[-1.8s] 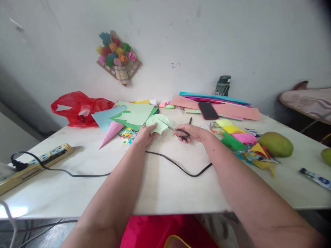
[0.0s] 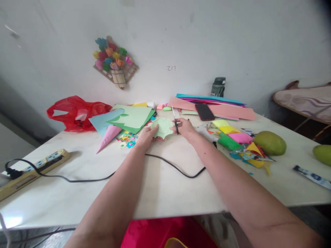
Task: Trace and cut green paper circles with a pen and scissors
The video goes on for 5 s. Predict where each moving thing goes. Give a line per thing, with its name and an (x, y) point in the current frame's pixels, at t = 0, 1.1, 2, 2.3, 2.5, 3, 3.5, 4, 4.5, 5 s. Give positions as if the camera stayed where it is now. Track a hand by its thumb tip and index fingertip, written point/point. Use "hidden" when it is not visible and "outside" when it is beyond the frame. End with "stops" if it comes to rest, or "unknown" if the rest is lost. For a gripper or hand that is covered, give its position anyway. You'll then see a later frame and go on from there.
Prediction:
black-handled scissors: (176, 122) hidden (173, 115) stops
black pen: (185, 123) (185, 123) (185, 123) (185, 123) (185, 123) (185, 123) (185, 113) (177, 116) stops
light green paper circle: (161, 127) (164, 127) (152, 119) (147, 121) (144, 114) (162, 127) (163, 136) (163, 136) stops
light green paper offcut: (169, 125) hidden (166, 115) stops
left hand: (160, 126)/(162, 128) (161, 131)/(159, 128) (146, 120)/(144, 120) (142, 118)/(141, 120) (140, 115)/(139, 117) (159, 126)/(157, 126) (160, 132)/(157, 123) (168, 139)/(165, 130) (169, 136)/(164, 127) (167, 137)/(169, 133)

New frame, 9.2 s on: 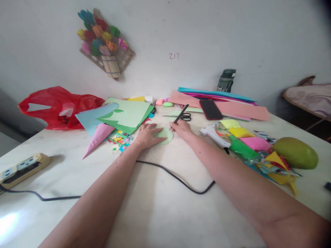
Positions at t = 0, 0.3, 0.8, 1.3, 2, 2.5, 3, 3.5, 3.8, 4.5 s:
black pen: (179, 116) (179, 116) (179, 116) (179, 116) (179, 116) (183, 115) (187, 115) (183, 116) (182, 116) (180, 116)

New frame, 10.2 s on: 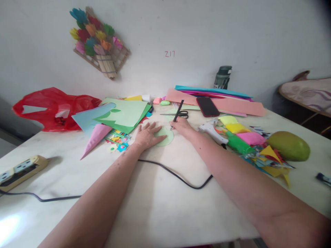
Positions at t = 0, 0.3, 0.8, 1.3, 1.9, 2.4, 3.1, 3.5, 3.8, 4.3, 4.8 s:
black pen: (177, 113) (178, 113) (185, 113) (178, 118) (178, 117) (176, 118) (178, 114) (173, 115) stops
right hand: (170, 123)/(170, 124) (170, 122)/(170, 123) (172, 116)/(171, 118) (166, 119)/(165, 119) (168, 120)/(168, 121) (164, 121)/(162, 122) (166, 119)/(166, 122) (164, 121)/(164, 123) stops

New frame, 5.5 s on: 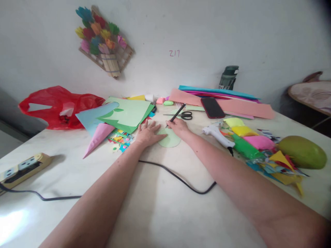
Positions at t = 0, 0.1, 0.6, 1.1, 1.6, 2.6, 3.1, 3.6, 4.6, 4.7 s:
right hand: (166, 121)/(167, 124) (166, 121)/(167, 124) (167, 121)/(167, 124) (167, 122)/(167, 124) (166, 122)/(167, 124) (167, 122)/(168, 125) (169, 122)/(169, 124) (171, 122)/(170, 123) stops

